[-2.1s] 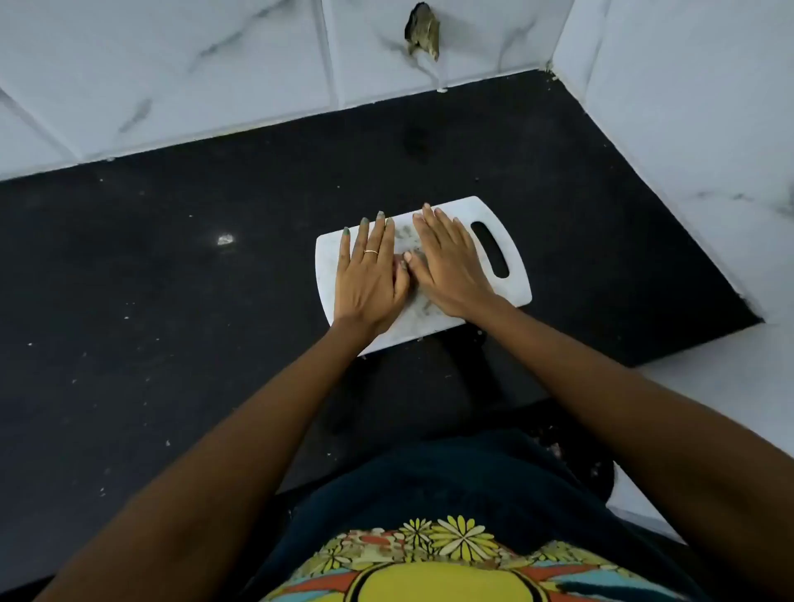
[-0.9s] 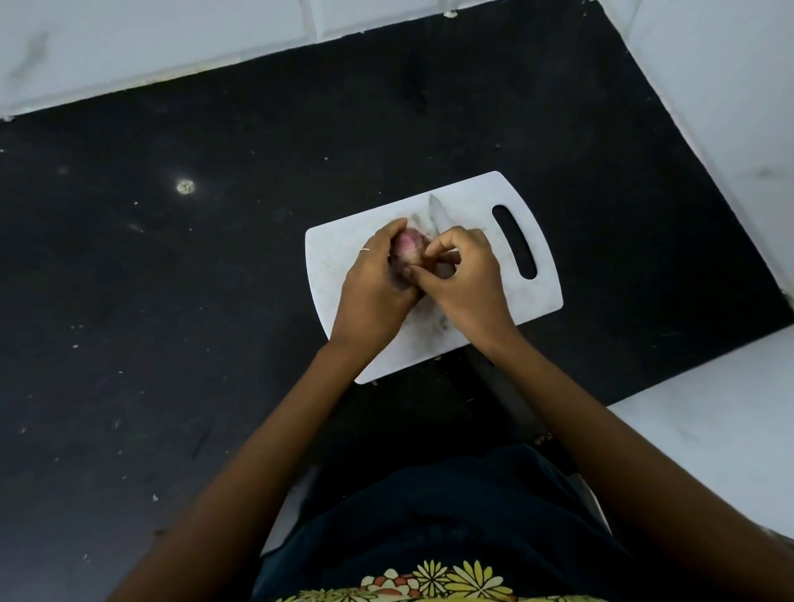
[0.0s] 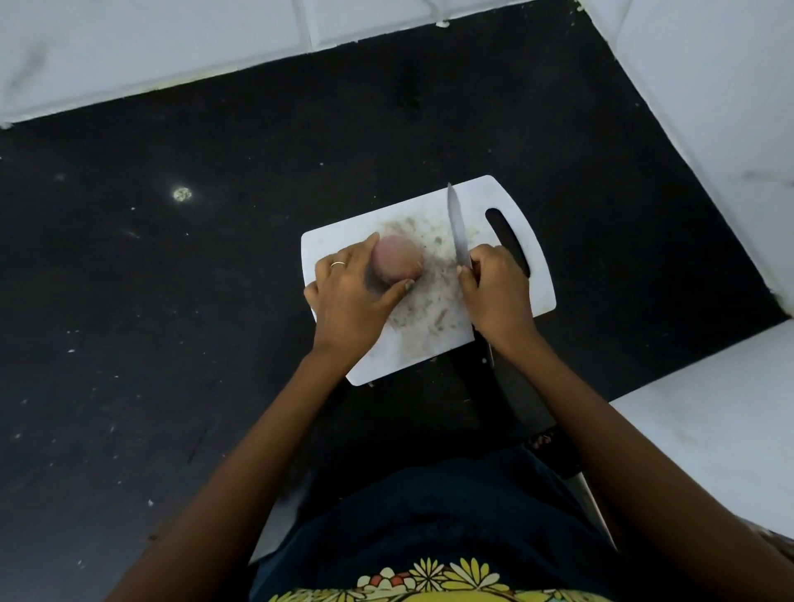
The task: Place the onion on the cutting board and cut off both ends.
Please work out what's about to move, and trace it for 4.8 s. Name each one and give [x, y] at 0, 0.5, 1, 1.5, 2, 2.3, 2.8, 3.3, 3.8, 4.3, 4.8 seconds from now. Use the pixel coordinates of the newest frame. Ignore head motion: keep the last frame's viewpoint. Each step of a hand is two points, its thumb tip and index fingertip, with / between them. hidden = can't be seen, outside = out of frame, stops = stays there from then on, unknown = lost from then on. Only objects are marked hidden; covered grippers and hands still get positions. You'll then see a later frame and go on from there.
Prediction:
red onion: [396, 258] [408, 258] [409, 254] [412, 252] [414, 248] [411, 247] [410, 243] [415, 238] [400, 253] [392, 258] [391, 257]
black-handled knife: [465, 258] [453, 266] [449, 267] [443, 258] [446, 265] [435, 251] [437, 263] [440, 277] [453, 275] [454, 258] [465, 253]
left hand: [410, 277]/[373, 229] [433, 271]/[398, 232] [435, 271]/[406, 241] [436, 266]/[402, 239] [438, 262]/[400, 239] [439, 262]/[401, 243] [438, 261]/[406, 247] [440, 257]/[406, 246] [425, 268]/[402, 241] [419, 284]/[372, 233] [414, 274]/[383, 236]
right hand: [464, 260]/[468, 268] [452, 263]/[448, 275] [446, 266]/[446, 270] [450, 273]/[451, 265] [458, 285]/[453, 276] [445, 280]/[444, 262] [457, 288]/[448, 271] [457, 304]/[449, 286] [457, 289]/[460, 287] [411, 260]/[431, 270] [426, 258]/[433, 259]

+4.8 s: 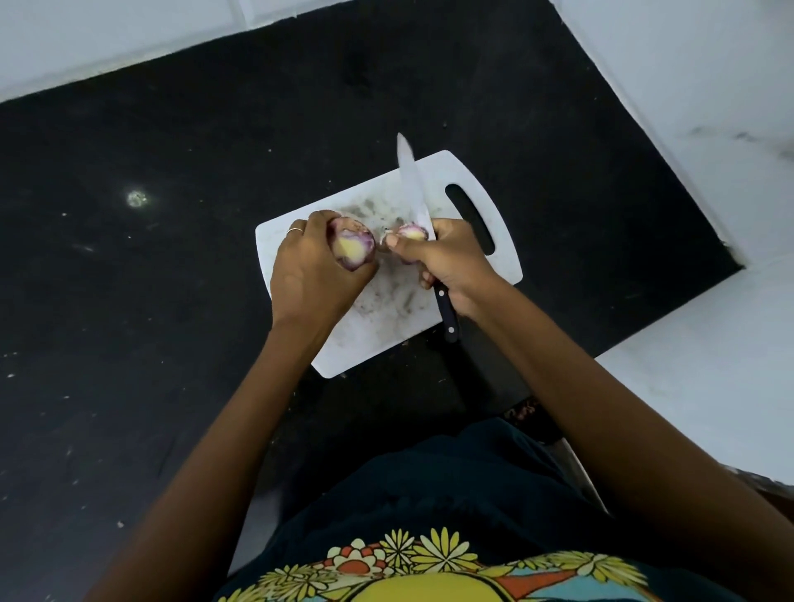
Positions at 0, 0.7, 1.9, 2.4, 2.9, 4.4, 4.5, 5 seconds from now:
red onion: [351, 242] [359, 242] [366, 244] [368, 244] [371, 239] [366, 260] [363, 261] [361, 264]
black-handled knife: [427, 232] [462, 211] [410, 255] [410, 253] [411, 253] [439, 246] [426, 245] [463, 256]
onion root end slice: [411, 233] [431, 225] [442, 234] stops
small onion tip slice: hidden hidden hidden hidden hidden [408, 257] [411, 258] [436, 264]
left hand: [376, 258]/[341, 222] [390, 265]/[356, 215] [386, 264]/[360, 223] [390, 264]/[362, 224] [394, 258]/[364, 222] [383, 286]/[348, 235] [381, 289]/[348, 235] [377, 290]/[347, 231]
right hand: [387, 240]/[395, 240] [430, 217]/[437, 213] [405, 256]/[406, 270] [416, 274]/[406, 269] [413, 272]/[411, 271] [413, 250]/[422, 236] [412, 258]/[421, 234] [434, 259]/[452, 258]

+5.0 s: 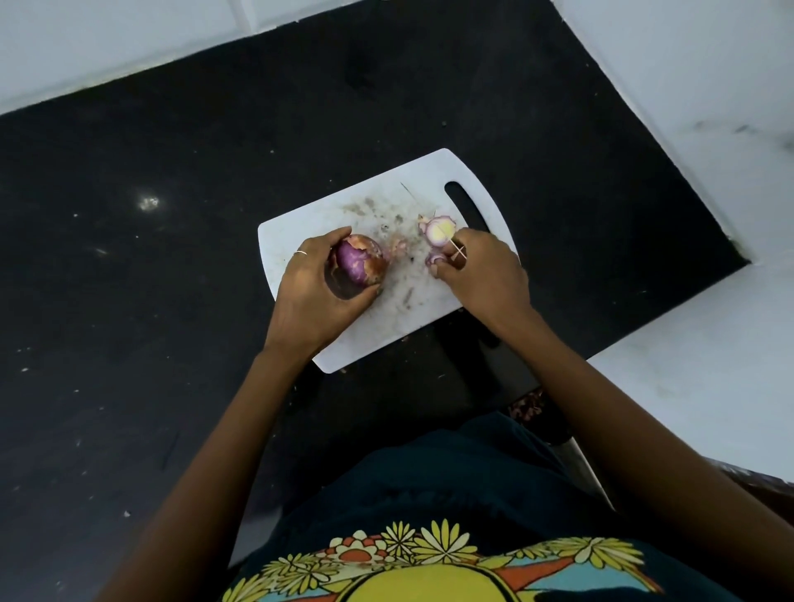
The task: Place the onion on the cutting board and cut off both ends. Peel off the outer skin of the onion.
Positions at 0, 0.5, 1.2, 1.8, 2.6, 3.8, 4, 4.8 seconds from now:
red onion: [360, 261] [355, 262] [352, 255] [386, 285] [387, 267] [420, 263] [423, 269] [435, 287]
black-handled knife: [457, 248] [434, 228] [386, 197] stops
white cutting board: [387, 258] [387, 258] [387, 258] [387, 257] [381, 232] [376, 214] stops
onion root end slice: [440, 231] [435, 227] [427, 221] [433, 270] [441, 347] stops
small onion tip slice: [435, 261] [429, 264] [434, 263] [440, 305] [450, 374] stops
left hand: [376, 286]/[346, 228] [376, 287]/[344, 233] [380, 273]/[344, 234] [413, 305]/[374, 261] [415, 285]/[375, 243] [437, 285]/[416, 241] [437, 290]/[426, 249] [438, 319]/[445, 265]
right hand: [433, 256]/[451, 255] [430, 239]/[433, 238] [430, 215]/[429, 193] [441, 323]/[433, 286] [455, 296]/[441, 267] [430, 278]/[440, 248] [430, 282]/[440, 240] [491, 246]/[487, 243]

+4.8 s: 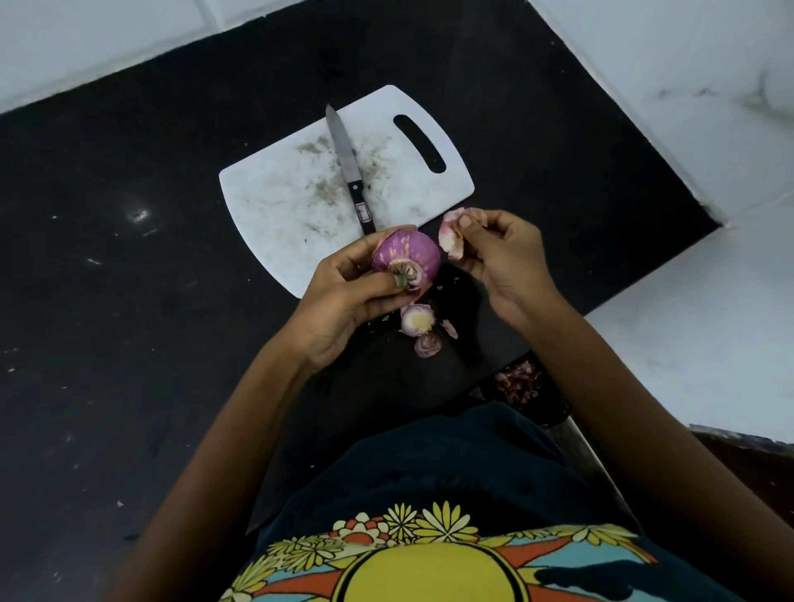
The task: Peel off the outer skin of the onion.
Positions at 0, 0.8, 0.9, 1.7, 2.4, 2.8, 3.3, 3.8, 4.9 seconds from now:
red onion: [406, 259] [393, 266] [392, 268] [402, 282] [381, 248] [379, 249] [380, 241] [361, 239] [349, 241]
onion skin pieces: [453, 233] [441, 300] [441, 300] [432, 264] [440, 271] [445, 293] [445, 293] [428, 274] [423, 275]
left hand: [410, 290]/[414, 237] [408, 293]/[403, 244] [409, 295]/[395, 234] [408, 317]/[395, 224] [375, 259]/[374, 233] [375, 250]/[379, 234] [353, 235]/[382, 244] [349, 229]/[366, 236] [341, 242]/[369, 239]
right hand: [461, 219]/[456, 216] [393, 260]/[394, 238] [398, 253]/[397, 241] [424, 244]/[419, 243] [447, 248]/[436, 246] [397, 256]/[392, 222] [409, 241]/[410, 216] [425, 246]/[421, 247] [423, 295]/[418, 291]

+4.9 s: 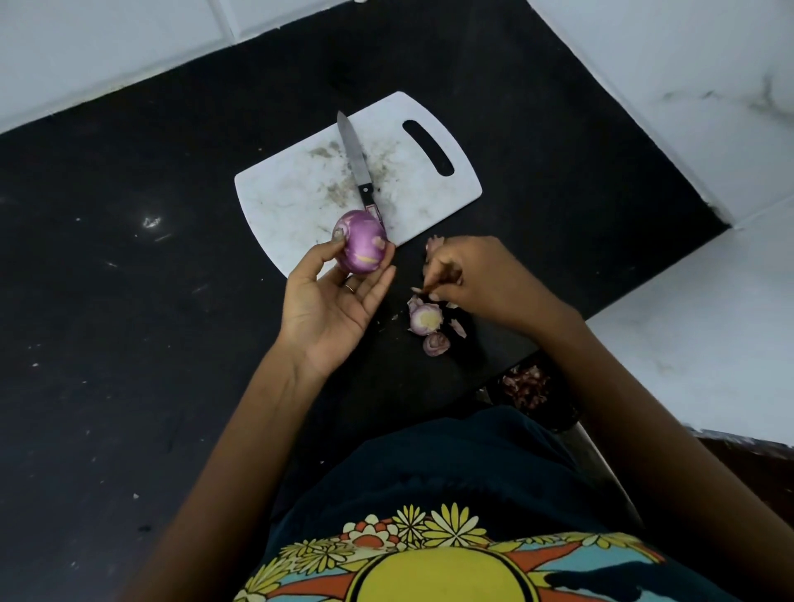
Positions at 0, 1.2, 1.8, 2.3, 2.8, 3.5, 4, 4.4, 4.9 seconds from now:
red onion: [360, 241] [341, 274] [372, 237] [374, 244] [371, 253] [387, 235] [397, 225] [399, 235] [376, 240]
left hand: [352, 241]/[379, 239] [334, 242]/[388, 242] [373, 239]/[441, 251] [342, 214]/[427, 235] [352, 221]/[423, 246] [360, 243]/[395, 228] [390, 259]/[376, 196] [397, 281]/[386, 205] [387, 280]/[354, 217]
right hand: [431, 294]/[426, 290] [350, 318]/[357, 231] [376, 222]/[377, 244] [385, 237]/[389, 222] [389, 259]/[393, 252] [405, 245]/[404, 208] [433, 234]/[426, 214] [427, 250]/[416, 232] [392, 261]/[381, 215]

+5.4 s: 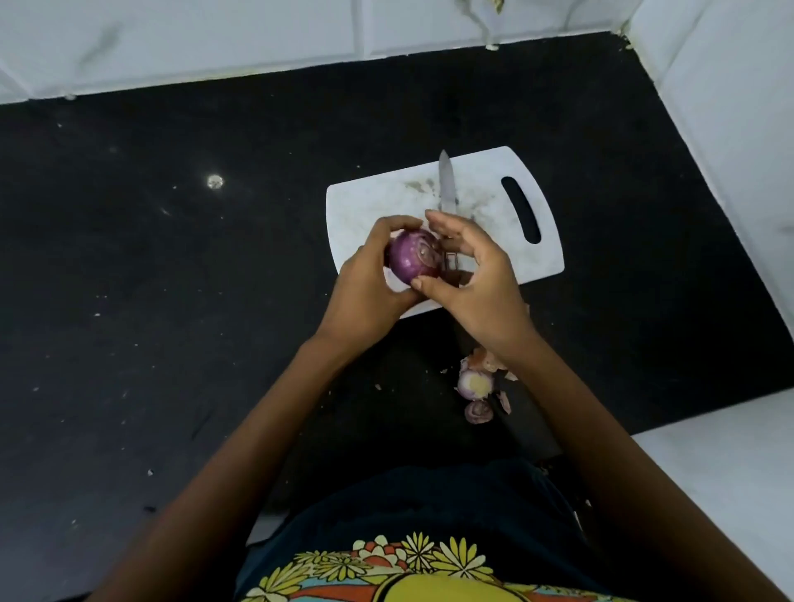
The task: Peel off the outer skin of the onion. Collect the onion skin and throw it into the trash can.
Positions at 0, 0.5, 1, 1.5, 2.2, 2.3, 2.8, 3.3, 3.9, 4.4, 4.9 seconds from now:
red onion: [416, 256] [436, 243] stops
onion skin pieces: [489, 361] [489, 361] [489, 361] [489, 361] [514, 356] [518, 360] [485, 357] hidden hidden [570, 383] [654, 516]
left hand: [439, 285]/[422, 224] [438, 254]/[422, 211] [449, 260]/[410, 205] [452, 322]/[458, 292] [500, 319]/[494, 287] [520, 327]/[515, 297] [446, 287]/[490, 288] [426, 276]/[480, 283] [424, 276]/[478, 288] [461, 295]/[511, 314] [639, 427]/[680, 455]
right hand: [414, 280]/[429, 212] [440, 260]/[434, 224] [471, 256]/[459, 227] [541, 309]/[533, 288] [556, 356]/[562, 326] [551, 352]/[557, 323] [433, 401]/[505, 318] [450, 347]/[463, 349] [497, 301]/[497, 323] [576, 327]/[572, 352] [682, 460]/[667, 482]

